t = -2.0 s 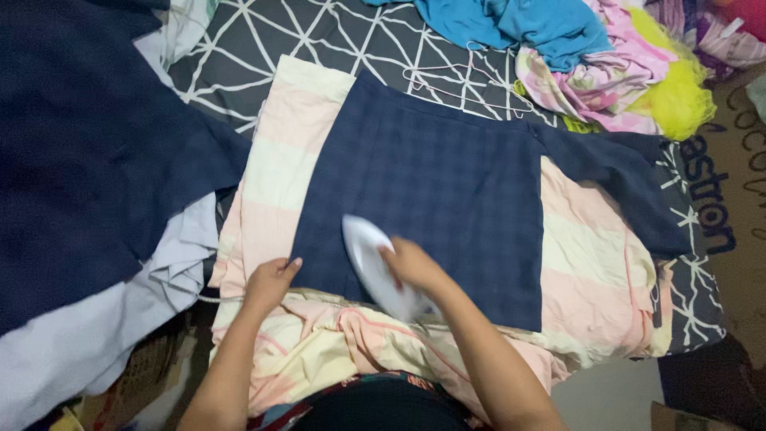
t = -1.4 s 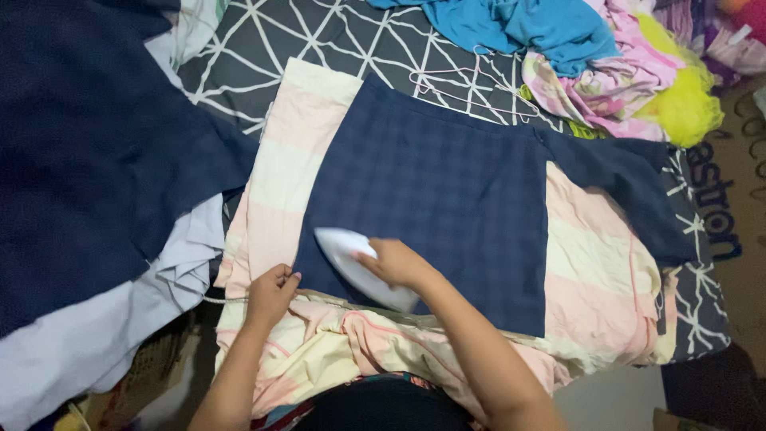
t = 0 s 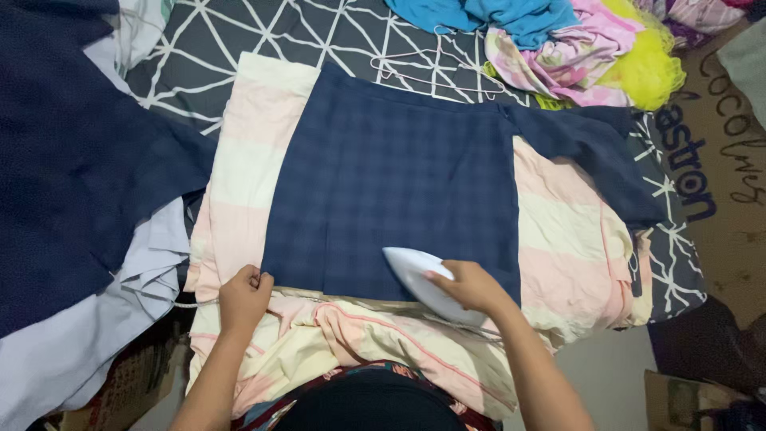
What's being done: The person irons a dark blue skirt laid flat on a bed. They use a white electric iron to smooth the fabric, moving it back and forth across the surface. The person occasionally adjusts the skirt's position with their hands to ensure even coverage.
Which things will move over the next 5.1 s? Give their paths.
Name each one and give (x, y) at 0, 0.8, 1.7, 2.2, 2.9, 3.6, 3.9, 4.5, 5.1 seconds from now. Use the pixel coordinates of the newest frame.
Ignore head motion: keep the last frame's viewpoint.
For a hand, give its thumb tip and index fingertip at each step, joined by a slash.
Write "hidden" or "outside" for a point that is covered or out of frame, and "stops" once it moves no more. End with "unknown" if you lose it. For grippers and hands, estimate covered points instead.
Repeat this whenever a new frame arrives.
white electric iron: (431, 284) (392, 273) (410, 240) (455, 274) (473, 277) (506, 283) (440, 279) (460, 276) (481, 282)
left hand: (265, 275)/(260, 280) (330, 252)/(325, 223) (359, 246)/(352, 216) (359, 245)/(351, 216) (359, 247)/(352, 216) (358, 246)/(354, 217) (354, 245)/(354, 218) (353, 243)/(353, 216) (392, 248)/(390, 217)
right hand: (424, 273)/(438, 274) (385, 257)/(401, 266) (407, 215)/(421, 226) (449, 253)/(460, 261) (472, 261)/(483, 272) (505, 277)/(509, 276) (439, 276)/(446, 268) (456, 269)/(468, 253) (485, 269)/(482, 274)

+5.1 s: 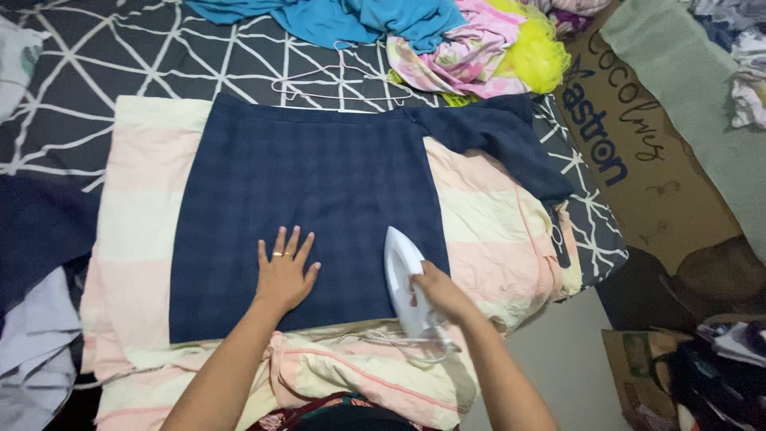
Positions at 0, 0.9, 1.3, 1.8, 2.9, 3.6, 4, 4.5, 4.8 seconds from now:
white electric iron: (409, 283) (444, 260) (425, 206) (500, 231) (511, 242) (517, 249) (504, 242) (499, 231) (499, 231)
left hand: (316, 266)/(310, 234) (340, 255)/(341, 222) (340, 254)/(339, 224) (341, 253)/(340, 227) (334, 260)/(333, 244) (256, 246)/(246, 230) (171, 265)/(134, 263) (178, 281)/(172, 295) (186, 292)/(170, 287)
right hand: (410, 269)/(411, 273) (447, 241)/(450, 235) (426, 183)/(433, 184) (469, 241)/(482, 216) (513, 241)/(526, 237) (533, 247)/(525, 243) (519, 238)/(509, 242) (443, 285)/(454, 273) (439, 294)/(438, 281)

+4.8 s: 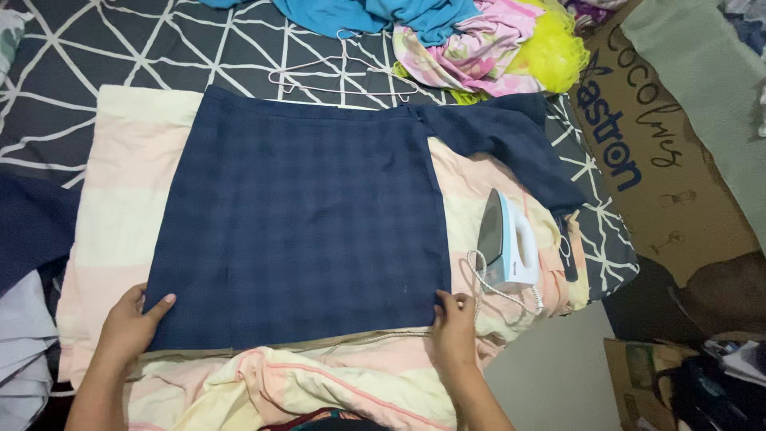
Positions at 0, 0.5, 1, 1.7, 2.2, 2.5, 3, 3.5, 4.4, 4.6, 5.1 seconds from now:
dark blue plaid skirt: (303, 223) (307, 245) (287, 235) (287, 235) (291, 231) (290, 234) (297, 240) (297, 226) (310, 233) stops
black smartphone: (566, 249) (566, 249) (566, 249) (566, 249) (566, 249) (566, 249) (566, 249) (566, 249) (561, 248) (581, 249) (582, 257)
left hand: (173, 296)/(158, 290) (180, 283)/(155, 264) (383, 203)/(386, 178) (415, 169)/(425, 151) (428, 180)/(429, 149) (402, 168)/(406, 147) (359, 193)/(345, 163) (381, 209)/(371, 178) (397, 238)/(392, 205) stops
right hand: (439, 309)/(439, 295) (426, 290)/(431, 274) (390, 252)/(415, 225) (397, 283)/(421, 248) (433, 324)/(444, 299) (442, 331)/(449, 310) (449, 333)/(458, 314) (454, 327)/(457, 314) (556, 281)/(572, 262) (590, 277)/(600, 265) (580, 277)/(599, 282)

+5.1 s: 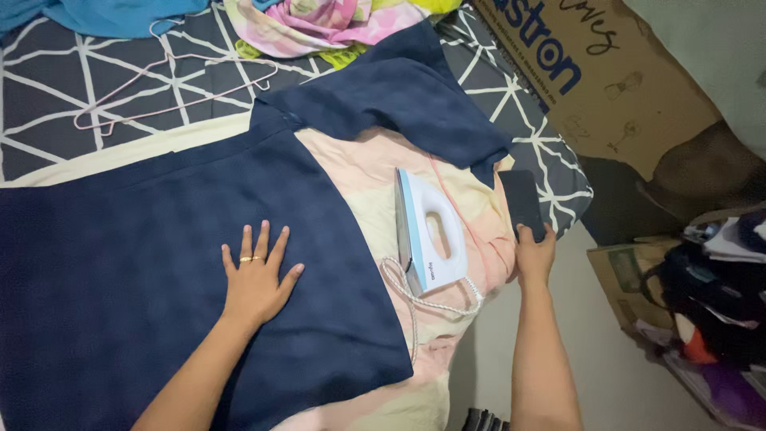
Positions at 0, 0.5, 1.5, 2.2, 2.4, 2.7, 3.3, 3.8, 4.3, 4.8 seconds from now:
white electric iron: (430, 233) (430, 233) (440, 232) (343, 285) (310, 253) (325, 254) (302, 199) (341, 252) (325, 305) (209, 261)
left hand: (301, 265)/(284, 227) (303, 264)/(288, 228) (240, 300)/(220, 267) (240, 333)/(210, 293) (238, 336)/(209, 293) (236, 335)/(206, 293) (238, 340)/(210, 295) (238, 336)/(207, 295) (144, 339)/(122, 307) (100, 356)/(56, 328)
right hand: (523, 229)/(545, 225) (382, 386)/(386, 385) (460, 238)/(475, 229) (346, 280)/(355, 282) (291, 250)/(314, 233) (306, 248)/(326, 240) (284, 182)/(311, 168) (330, 238)/(353, 227) (315, 305)/(312, 278) (173, 263)/(201, 241)

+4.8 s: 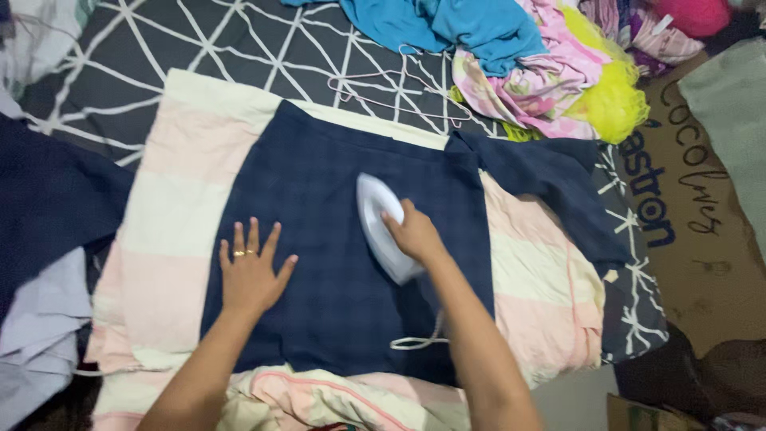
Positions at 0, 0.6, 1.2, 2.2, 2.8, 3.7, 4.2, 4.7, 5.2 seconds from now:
white electric iron: (387, 227) (350, 189) (333, 216) (346, 207) (351, 224) (293, 196) (262, 166) (275, 202) (325, 266)
left hand: (294, 258)/(276, 222) (293, 258)/(274, 224) (289, 258)/(270, 223) (289, 257)/(270, 222) (216, 290)/(179, 267) (203, 301)/(199, 312) (200, 305)/(196, 320) (197, 305)/(195, 318) (232, 243)/(215, 212)
right hand: (381, 216)/(397, 210) (346, 175)/(365, 171) (331, 201)/(351, 195) (344, 204)/(365, 196) (344, 219)/(363, 201) (279, 171)/(301, 178) (251, 140)/(279, 146) (261, 178)/(287, 177) (313, 248)/(333, 247)

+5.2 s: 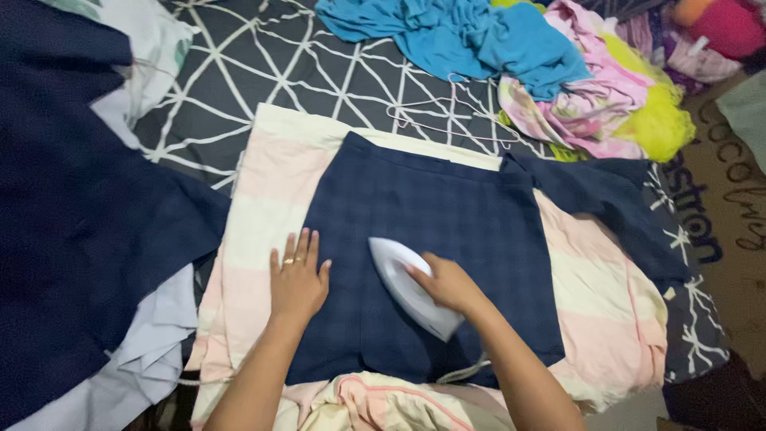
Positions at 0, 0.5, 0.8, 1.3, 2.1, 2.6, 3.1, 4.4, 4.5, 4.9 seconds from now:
white electric iron: (413, 286) (374, 215) (443, 274) (416, 206) (468, 251) (464, 230) (453, 307) (418, 303) stops
left hand: (328, 262)/(314, 233) (322, 262)/(309, 234) (328, 252)/(315, 229) (356, 225)/(350, 196) (378, 201)/(380, 174) (399, 199)/(397, 174) (370, 250)/(364, 221) (303, 329)/(289, 324) (299, 326)/(289, 324) (313, 332)/(301, 336)
right hand: (405, 268)/(417, 268) (370, 191)/(387, 192) (436, 255)/(448, 259) (414, 179)/(428, 187) (465, 225)/(478, 230) (465, 206)/(476, 213) (449, 314)/(448, 296) (431, 308)/(419, 275) (422, 303)/(420, 271) (429, 302)/(427, 274)

